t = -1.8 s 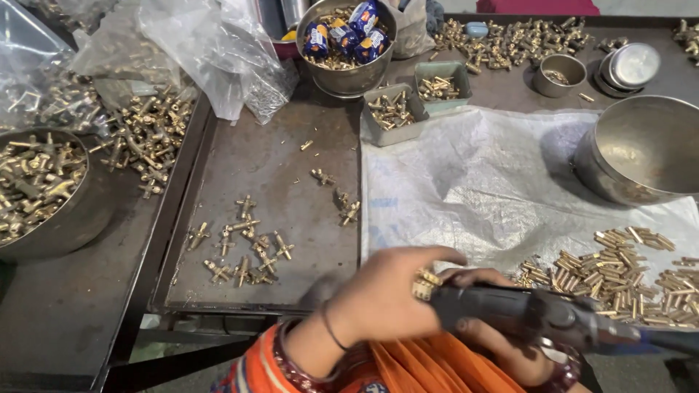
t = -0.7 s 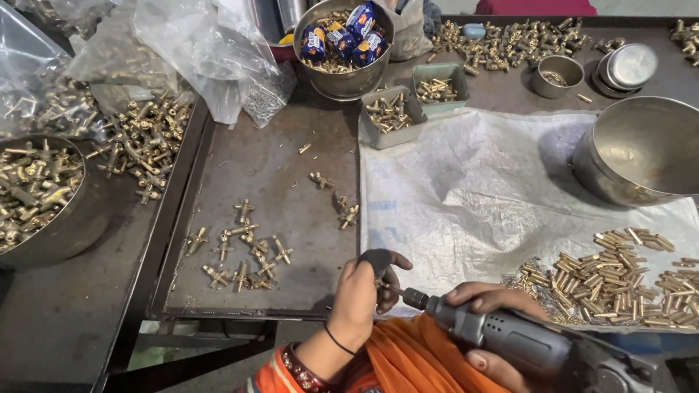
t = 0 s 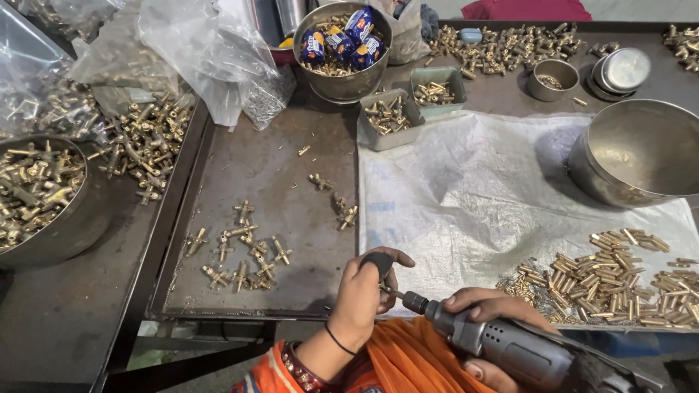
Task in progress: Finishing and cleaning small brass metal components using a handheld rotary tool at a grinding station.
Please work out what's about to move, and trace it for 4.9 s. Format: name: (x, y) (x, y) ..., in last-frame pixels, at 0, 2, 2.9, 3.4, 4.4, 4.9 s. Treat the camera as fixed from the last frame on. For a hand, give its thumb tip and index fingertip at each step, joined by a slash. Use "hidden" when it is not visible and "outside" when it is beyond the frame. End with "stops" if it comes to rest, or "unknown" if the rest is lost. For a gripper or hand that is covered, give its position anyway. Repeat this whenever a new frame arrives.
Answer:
grey handheld rotary tool: (513, 345) (515, 330) (525, 343) (531, 345) hidden hidden
cross-shaped brass fitting: (386, 288) (461, 322) (383, 284) (388, 286) (300, 256) (269, 245)
left hand: (383, 257)/(405, 265) (500, 353)/(500, 298) (380, 248)/(414, 272) (391, 258)/(421, 265) (358, 255)/(368, 266) (336, 240)/(329, 221)

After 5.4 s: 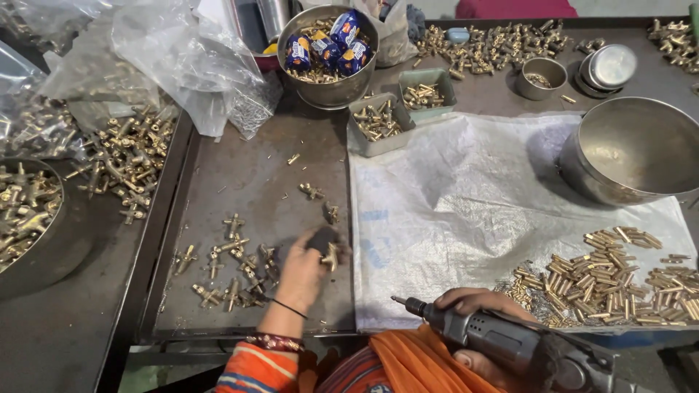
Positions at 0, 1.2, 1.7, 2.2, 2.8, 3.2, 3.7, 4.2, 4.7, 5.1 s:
grey handheld rotary tool: (502, 340) (486, 294) (453, 336) (407, 348) (399, 364) (464, 347) (463, 346) (466, 323) (458, 309) (460, 307)
cross-shaped brass fitting: (331, 257) (323, 263) (294, 277) (272, 299) (275, 329) (282, 315) (319, 283) (342, 256) (361, 233) (343, 227)
left hand: (325, 238)/(332, 229) (348, 246)/(378, 262) (338, 259)/(367, 267) (328, 268)/(361, 278) (335, 287)/(367, 300) (321, 265)/(358, 286) (332, 268)/(351, 261) (371, 266)/(386, 258) (367, 238)/(382, 245) (347, 231)/(361, 242)
right hand: outside/(462, 387) (462, 302)/(450, 266) (415, 346)/(420, 311) (414, 355)/(395, 352) (410, 392)/(390, 387) (412, 369)/(416, 329) (421, 361)/(422, 321) (423, 329)/(429, 294) (433, 300)/(426, 266) (481, 268)/(469, 239)

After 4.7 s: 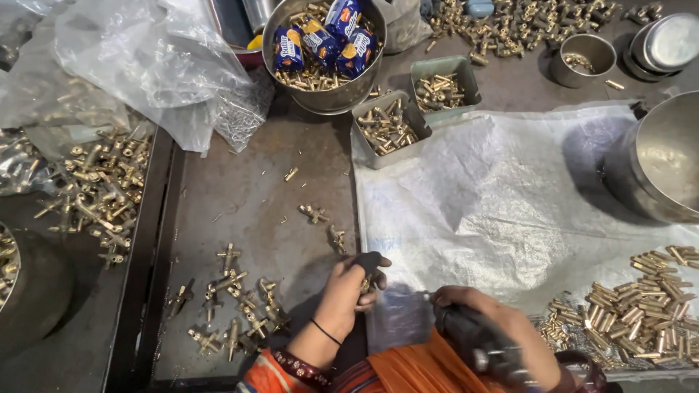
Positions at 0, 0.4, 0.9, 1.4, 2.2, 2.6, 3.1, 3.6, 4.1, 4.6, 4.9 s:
grey handheld rotary tool: (478, 341) (478, 332) (478, 332) (478, 332) (478, 332) (478, 332) (478, 332) (492, 345) (558, 314) (602, 319) (605, 338)
cross-shaped brass fitting: (368, 283) (343, 279) (342, 298) (340, 320) (437, 342) (439, 344) (453, 328) (464, 316) (472, 306) (485, 326) (484, 332)
left hand: (370, 259)/(388, 265) (346, 253)/(363, 263) (341, 266)/(361, 277) (338, 290)/(360, 297) (439, 301)/(468, 299) (442, 315)/(472, 305) (454, 302)/(452, 294) (439, 306)/(443, 299) (471, 343)/(479, 314) (508, 375)/(502, 320) (502, 383)/(493, 333)
right hand: (452, 339)/(442, 297) (500, 286)/(485, 251) (536, 280)/(537, 269) (532, 285)/(537, 271) (461, 360)/(464, 340) (455, 358)/(459, 338) (552, 313)/(544, 304) (564, 370)/(566, 363) (675, 317)/(646, 288) outside/(582, 269) (569, 377)/(534, 292)

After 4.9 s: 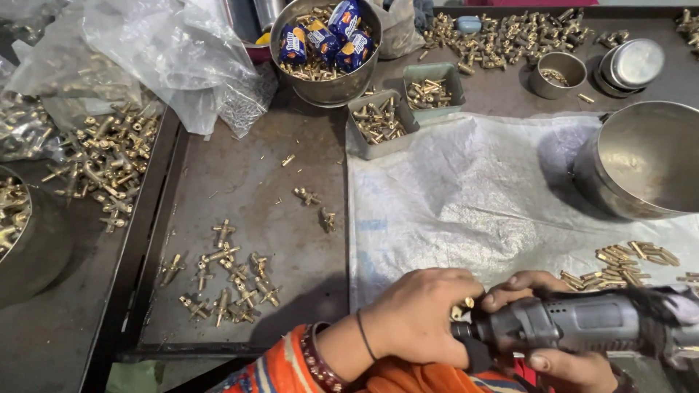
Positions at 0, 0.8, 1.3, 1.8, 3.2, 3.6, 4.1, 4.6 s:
grey handheld rotary tool: (573, 323) (560, 357) (561, 384) (567, 383) outside outside (487, 382) (487, 356)
cross-shaped brass fitting: (462, 309) (383, 297) (386, 332) (382, 333) (378, 354) (372, 352) (302, 305) (259, 276)
left hand: (473, 355)/(470, 311) (384, 258)/(414, 288) (393, 293)/(425, 297) (386, 290)/(420, 301) (389, 325)/(424, 321) (390, 312)/(424, 322) (301, 261)/(294, 248) (319, 239)/(326, 216)
right hand: (539, 359)/(515, 285) (496, 370)/(514, 319) outside/(509, 351) outside/(517, 347) outside outside (462, 385)/(453, 356) (464, 339)/(443, 331)

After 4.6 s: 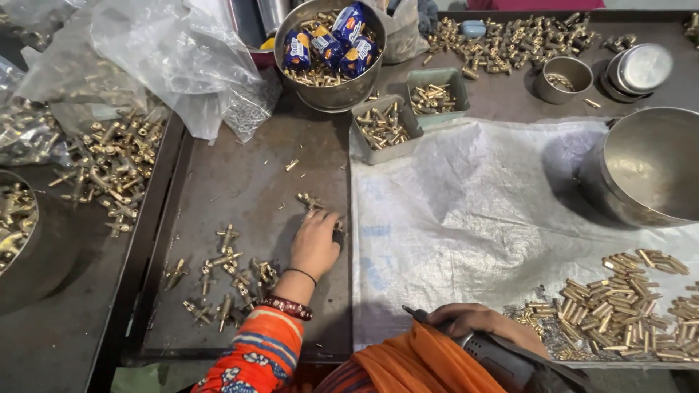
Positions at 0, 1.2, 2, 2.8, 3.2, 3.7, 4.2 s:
grey handheld rotary tool: (497, 358) (541, 370) (550, 374) (520, 334) (527, 311) (548, 350) (537, 343)
cross-shaped brass fitting: (339, 226) (389, 307) (389, 332) hidden hidden hidden hidden
cross-shaped brass fitting: (311, 201) (311, 201) (311, 201) (287, 205) (366, 266) (400, 305) (382, 340)
left hand: (327, 241)/(335, 219) (392, 268)/(419, 300) (389, 303)/(419, 300) (309, 218)/(317, 199) (368, 246)/(372, 242) (403, 272)/(418, 299) (376, 293)/(408, 294)
right hand: (474, 341)/(453, 333) (494, 382)/(498, 329) (500, 385)/(494, 331) (478, 340)/(479, 304) (482, 323)/(484, 281) (503, 360)/(503, 311) (506, 336)/(490, 307)

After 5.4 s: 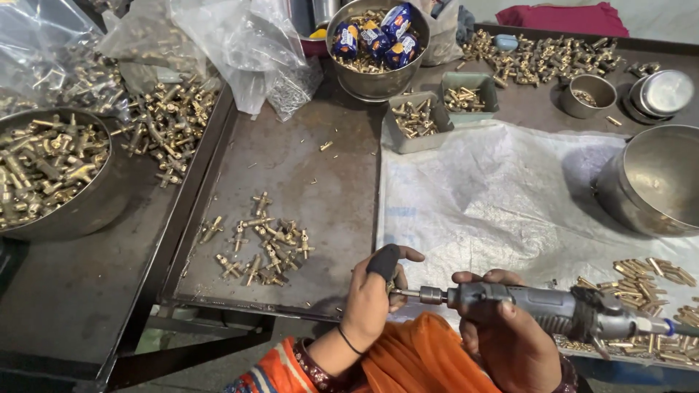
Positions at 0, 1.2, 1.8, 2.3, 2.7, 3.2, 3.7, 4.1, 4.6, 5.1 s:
grey handheld rotary tool: (535, 307) (527, 368) (518, 389) (527, 387) (529, 375) (545, 357) (534, 359) (550, 332) (544, 321) (495, 284)
cross-shaped brass fitting: (392, 287) (398, 307) (404, 315) (415, 312) (420, 311) (414, 290) (404, 290) hidden hidden hidden
left hand: (389, 252)/(419, 260) (399, 273)/(428, 280) (409, 284)/(435, 301) (418, 279)/(441, 298) (422, 279)/(446, 294) (417, 260)/(444, 283) (407, 269)/(439, 275) (387, 275)/(419, 260) (383, 261)/(408, 256) (358, 283)/(370, 267)
right hand: (506, 304)/(488, 277) (484, 376)/(496, 334) outside/(488, 369) outside/(494, 363) (520, 364)/(495, 352) (505, 372)/(513, 325) (497, 365)/(503, 327) (508, 336)/(505, 289) (494, 328)/(491, 281) (497, 292)/(490, 299)

